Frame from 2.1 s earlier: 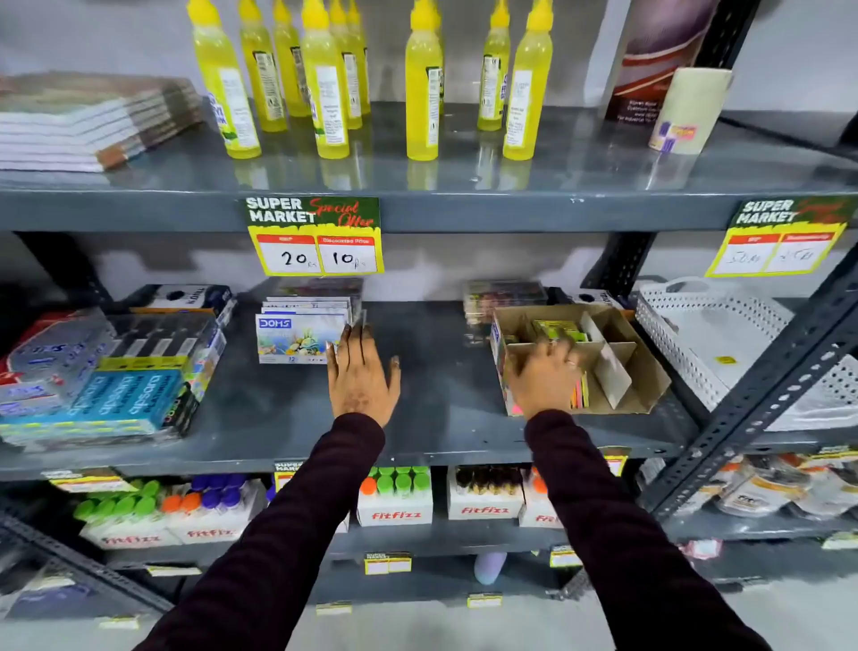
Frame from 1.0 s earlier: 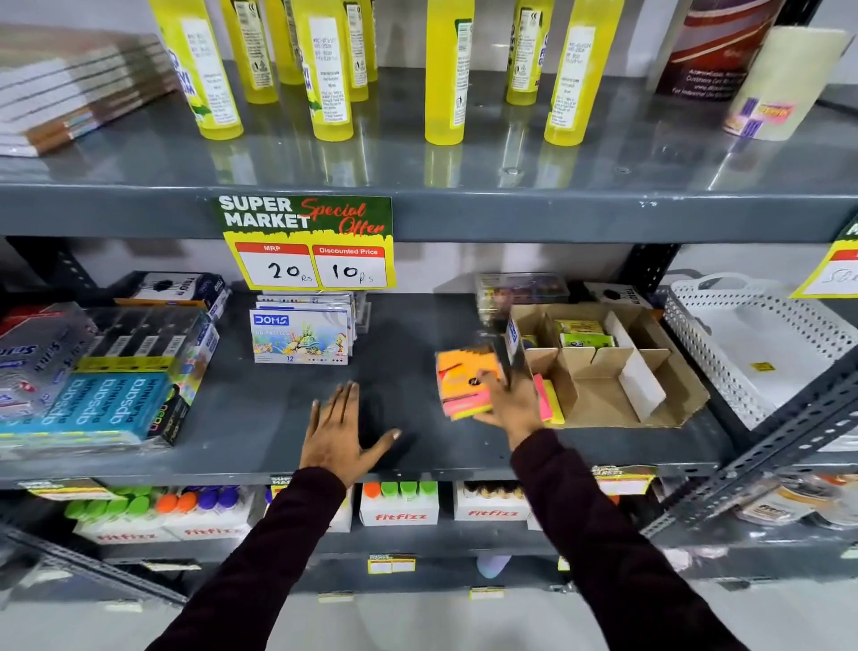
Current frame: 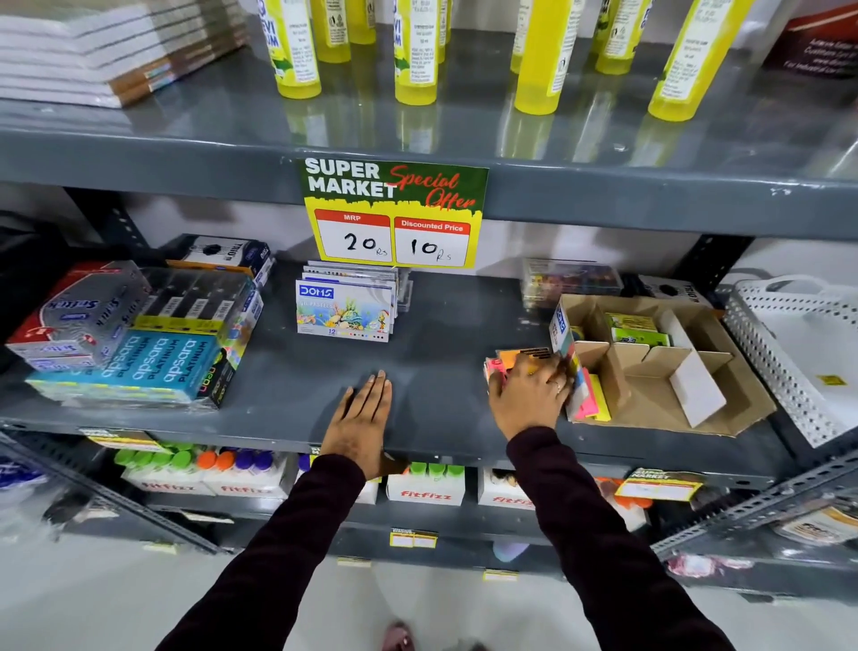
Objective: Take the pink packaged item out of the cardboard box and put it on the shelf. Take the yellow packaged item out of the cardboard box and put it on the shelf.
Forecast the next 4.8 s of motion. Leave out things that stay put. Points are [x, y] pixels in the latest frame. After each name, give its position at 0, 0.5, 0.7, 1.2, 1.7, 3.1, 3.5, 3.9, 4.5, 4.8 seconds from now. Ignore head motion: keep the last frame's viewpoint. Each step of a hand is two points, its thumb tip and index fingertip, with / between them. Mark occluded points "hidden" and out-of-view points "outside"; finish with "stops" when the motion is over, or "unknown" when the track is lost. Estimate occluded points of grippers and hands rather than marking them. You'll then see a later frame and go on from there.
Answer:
orange sticky note pack: [517, 361] [456, 333] [439, 339] [458, 349] [458, 349] [458, 349] [458, 349] [458, 349] hidden hidden
pink sticky note pack: [495, 369] [495, 369] [495, 369] [499, 373] [499, 371] [430, 403] stops
orange sticky note pack: hidden hidden hidden hidden hidden [495, 389] [504, 376] [465, 344] stops
pink sticky note pack: hidden hidden hidden hidden hidden hidden hidden [534, 390] [502, 379] [483, 373]
right hand: [495, 390]/[524, 381] [440, 361]/[483, 337] [431, 350]/[461, 331] [489, 388]/[526, 362] [474, 385]/[508, 364] [493, 345]/[517, 331] [491, 388]/[535, 366] [450, 361]/[489, 329] [489, 392]/[531, 366] [466, 387]/[506, 357]

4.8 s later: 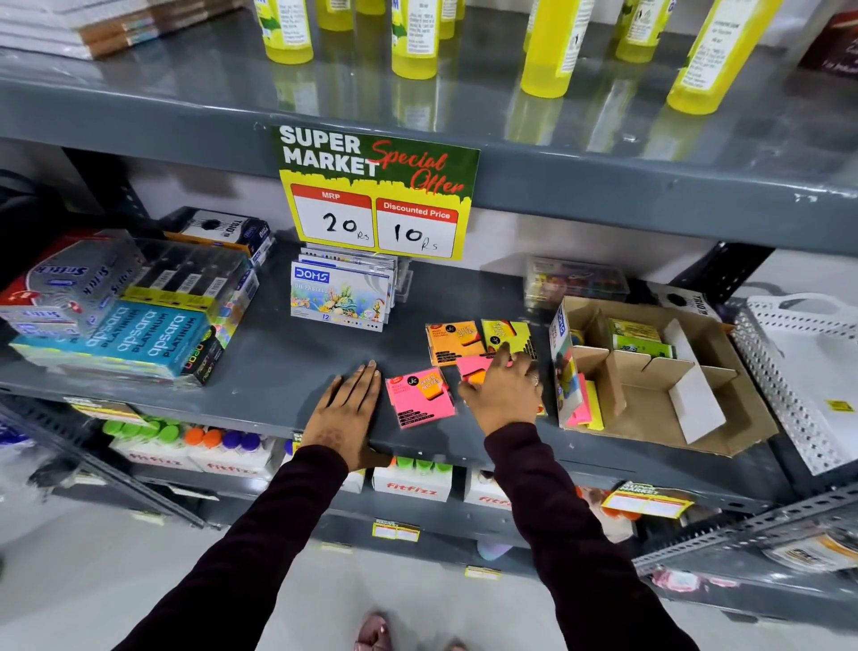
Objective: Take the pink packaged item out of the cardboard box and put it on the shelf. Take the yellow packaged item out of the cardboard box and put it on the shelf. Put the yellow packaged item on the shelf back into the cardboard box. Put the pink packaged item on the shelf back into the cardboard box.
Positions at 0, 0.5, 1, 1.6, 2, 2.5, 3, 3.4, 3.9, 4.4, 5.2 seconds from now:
orange sticky note pack: [454, 341] [454, 341] [454, 341] [454, 341] [454, 341] [454, 341] [454, 341] [450, 335] [483, 330] [658, 381] [645, 405]
pink sticky note pack: [476, 370] [418, 395] stops
yellow sticky note pack: [540, 407] [540, 407] [505, 378] [501, 331] [513, 312] [647, 379] [641, 398] [636, 416] [636, 416] [636, 416] hidden
right hand: [457, 384]/[501, 356] [420, 391]/[471, 360] [485, 389]/[540, 359] [481, 349]/[526, 336] [496, 328]/[549, 328] [621, 381]/[650, 393] [597, 360]/[612, 359] [430, 351]/[478, 334] [456, 352]/[504, 344] [623, 390]/[653, 400] [409, 407]/[449, 373]

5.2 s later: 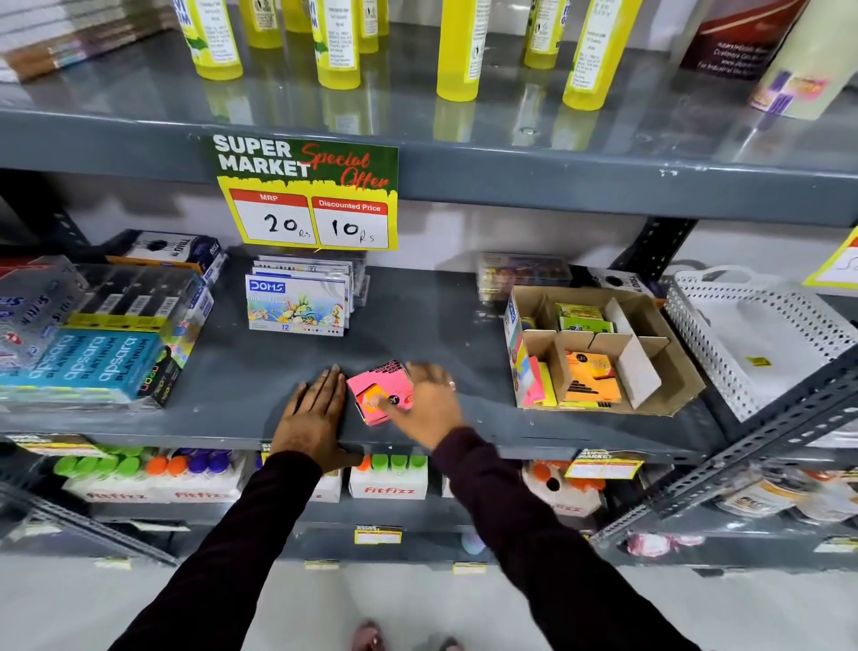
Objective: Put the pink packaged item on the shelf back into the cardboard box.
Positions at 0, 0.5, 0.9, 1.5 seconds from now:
pink sticky note pack: [381, 392] [385, 388] [565, 341] [587, 359]
right hand: [374, 404]/[411, 368] [370, 417]/[410, 380] [536, 364]/[596, 343] [585, 369]/[603, 358]

